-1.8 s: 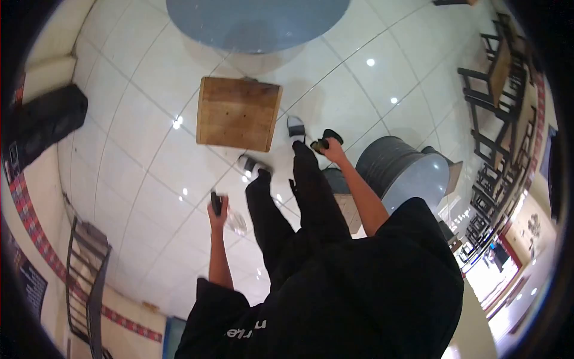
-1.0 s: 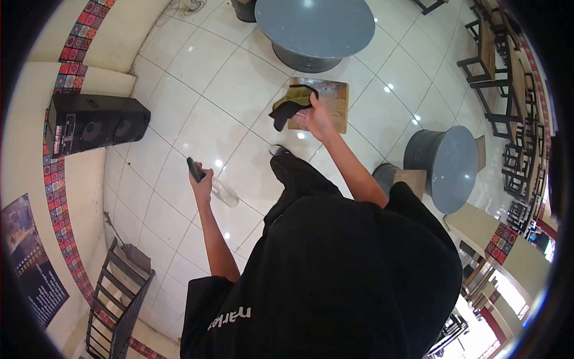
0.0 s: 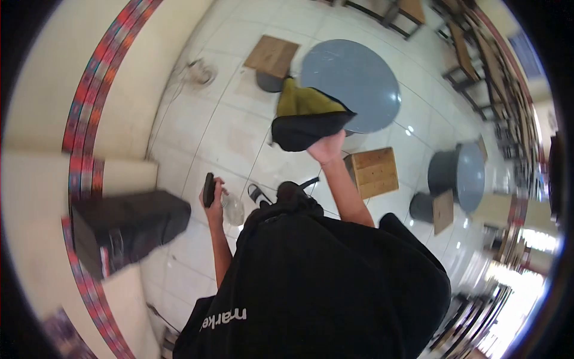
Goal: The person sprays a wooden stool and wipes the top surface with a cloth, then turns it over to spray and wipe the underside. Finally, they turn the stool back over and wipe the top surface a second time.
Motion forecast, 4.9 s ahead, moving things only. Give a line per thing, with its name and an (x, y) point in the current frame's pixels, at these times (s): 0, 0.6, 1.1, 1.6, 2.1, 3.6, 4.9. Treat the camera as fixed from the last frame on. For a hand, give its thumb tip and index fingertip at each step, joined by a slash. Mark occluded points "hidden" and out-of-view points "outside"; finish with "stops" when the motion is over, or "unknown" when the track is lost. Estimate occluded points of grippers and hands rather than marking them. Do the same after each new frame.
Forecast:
clear spray bottle with black trigger: (225, 202) (200, 96) (189, 39) outside outside outside outside
green and black cloth: (307, 117) (277, 92) (260, 7) outside outside outside outside
left hand: (218, 182)/(220, 180) (208, 81)/(208, 82) (198, 30)/(199, 31) outside outside outside outside
right hand: (344, 113)/(315, 98) (291, 91)/(280, 79) (278, 8)/(271, 0) outside outside outside outside

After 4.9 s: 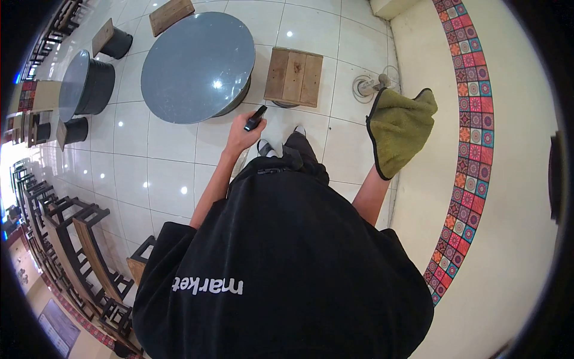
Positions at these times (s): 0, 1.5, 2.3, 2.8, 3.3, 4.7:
clear spray bottle with black trigger: (249, 133) (264, 106) (269, 118) stops
green and black cloth: (399, 128) (344, 79) (296, 74) (298, 101) (323, 54) (309, 91)
left hand: (264, 120)/(258, 123) (270, 103)/(267, 104) stops
right hand: (413, 124)/(406, 106) (340, 76)/(342, 68) (296, 74)/(288, 68) (300, 103)/(296, 93) (323, 57)/(324, 50) (320, 91)/(319, 84)

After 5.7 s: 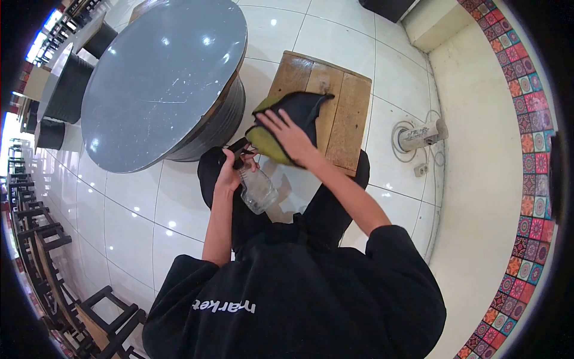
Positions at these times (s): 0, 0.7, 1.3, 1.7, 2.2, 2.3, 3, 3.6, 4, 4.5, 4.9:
clear spray bottle with black trigger: (253, 180) (254, 181) (257, 176) (250, 168) (246, 157) (248, 164) (254, 194) (255, 193) (255, 193) (259, 191) (260, 191)
green and black cloth: (287, 126) (285, 106) (302, 70) (338, 84) (356, 101) (355, 103) (318, 102) (316, 99) (344, 109) (348, 118) (342, 162)
stool with square wooden plank top: (316, 111) (314, 107) (311, 108) (313, 108) (311, 110) (311, 114) (303, 131) (306, 131) (309, 132) stops
left hand: (223, 148)/(251, 143) (217, 153)/(248, 136) (218, 150)/(243, 130) (224, 139)/(245, 128) (251, 122)/(249, 116) (252, 131)/(249, 124) (248, 165)/(245, 162) (247, 162)/(245, 158) stops
right hand: (279, 137)/(262, 118) (274, 103)/(263, 83) (293, 63)/(296, 43) (336, 81)/(343, 63) (358, 104)/(368, 85) (356, 106)/(366, 86) (287, 94)/(300, 72) (306, 91)/(303, 71) (346, 107)/(343, 88) (340, 137)/(350, 121) (331, 194)/(338, 178)

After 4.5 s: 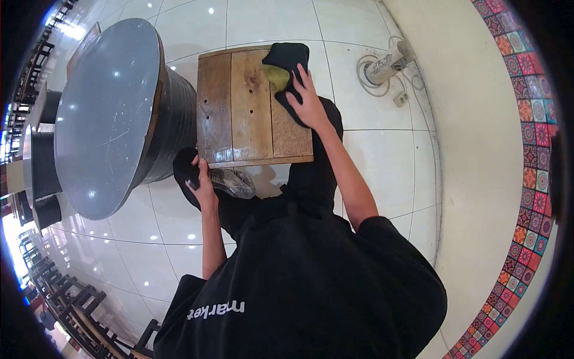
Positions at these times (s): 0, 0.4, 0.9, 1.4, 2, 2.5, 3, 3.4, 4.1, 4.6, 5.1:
clear spray bottle with black trigger: (226, 181) (227, 181) (223, 180) (229, 181) (224, 183) (211, 187) (200, 199) (205, 195) (215, 164) (213, 166) (211, 169)
green and black cloth: (287, 74) (296, 120) (295, 105) (296, 103) (287, 134) (233, 135) (228, 139) (218, 127) (225, 63) (209, 76) (225, 54)
stool with square wooden plank top: (254, 107) (254, 106) (251, 104) (251, 100) (248, 99) (244, 104) (243, 99) (237, 99) (242, 97) stops
left hand: (203, 160)/(200, 155) (202, 160)/(200, 154) (201, 157)/(199, 152) (211, 155)/(206, 150) (203, 156)/(205, 150) (180, 158)/(199, 149) (176, 177)/(190, 169) (211, 170)/(205, 155) (224, 155)/(209, 142) stops
right hand: (286, 96)/(291, 76) (297, 158)/(299, 139) (293, 105)/(290, 87) (297, 122)/(295, 99) (274, 167)/(261, 160) (225, 169)/(214, 169) (196, 153)/(197, 147) (180, 120)/(182, 113) (193, 58)/(198, 56) (186, 107)/(190, 104) (218, 44)/(210, 40)

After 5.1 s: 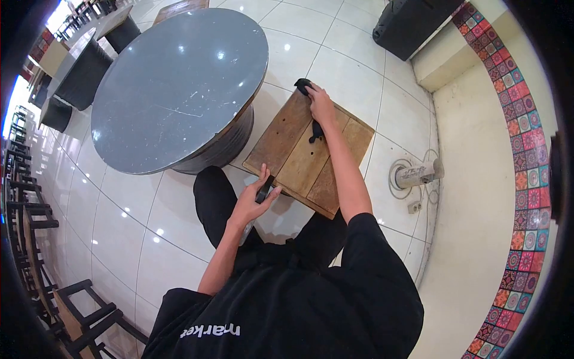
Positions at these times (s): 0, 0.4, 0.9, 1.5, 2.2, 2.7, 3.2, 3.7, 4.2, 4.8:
clear spray bottle with black trigger: (259, 197) (254, 210) (261, 209) (260, 212) (263, 211) (261, 208) (261, 210) (261, 208) (271, 202) (241, 199)
green and black cloth: (312, 108) (357, 138) (317, 157) (348, 128) (368, 123) (326, 167) (336, 121) (294, 147) (289, 140) (357, 179)
left hand: (281, 190)/(269, 173) (280, 190)/(270, 174) (286, 189)/(277, 172) (285, 187)/(276, 177) (289, 187)/(279, 171) (285, 189)/(277, 176) (287, 188)/(279, 175) (286, 196)/(275, 174) (288, 201)/(277, 180) (251, 174)/(250, 168)
right hand: (312, 96)/(307, 87) (356, 132)/(359, 122) (317, 165)/(303, 152) (353, 137)/(346, 118) (365, 133)/(369, 116) (336, 185)/(327, 169) (329, 122)/(322, 104) (307, 158)/(292, 141) (273, 143)/(260, 136) (367, 153)/(367, 157)

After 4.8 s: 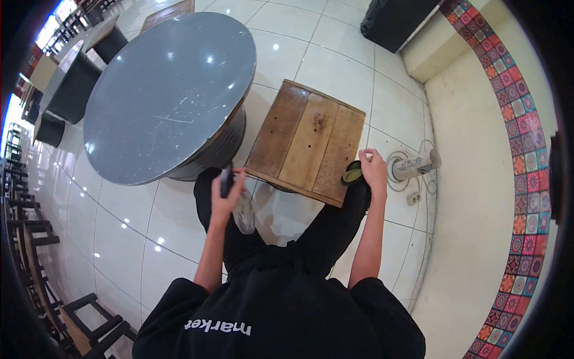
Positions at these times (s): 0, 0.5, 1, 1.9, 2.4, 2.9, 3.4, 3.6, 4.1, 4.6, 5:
clear spray bottle with black trigger: (239, 203) (243, 189) (251, 206) (190, 298) (141, 272) (136, 263) (110, 294) (112, 346) hidden hidden hidden
green and black cloth: (354, 175) (342, 185) (362, 127) (330, 239) (252, 265) (243, 253) (243, 264) (229, 295) (79, 310) hidden hidden
stool with square wooden plank top: (308, 142) (304, 144) (296, 142) (245, 236) (191, 246) (189, 233) (188, 225) stops
left hand: (246, 177)/(245, 171) (247, 164)/(243, 157) (261, 191)/(237, 179) (187, 257)/(188, 259) (147, 252)/(145, 255) (140, 238)/(140, 242) (112, 275)/(110, 273) (108, 330)/(110, 334) unknown
right hand: (362, 148)/(362, 152) (342, 156)/(344, 157) (347, 107)/(352, 101) (304, 224)/(313, 209) (234, 252)/(247, 240) (225, 231)/(242, 226) (223, 250)/(242, 226) (214, 290)/(234, 280) (73, 309)/(78, 294) unknown

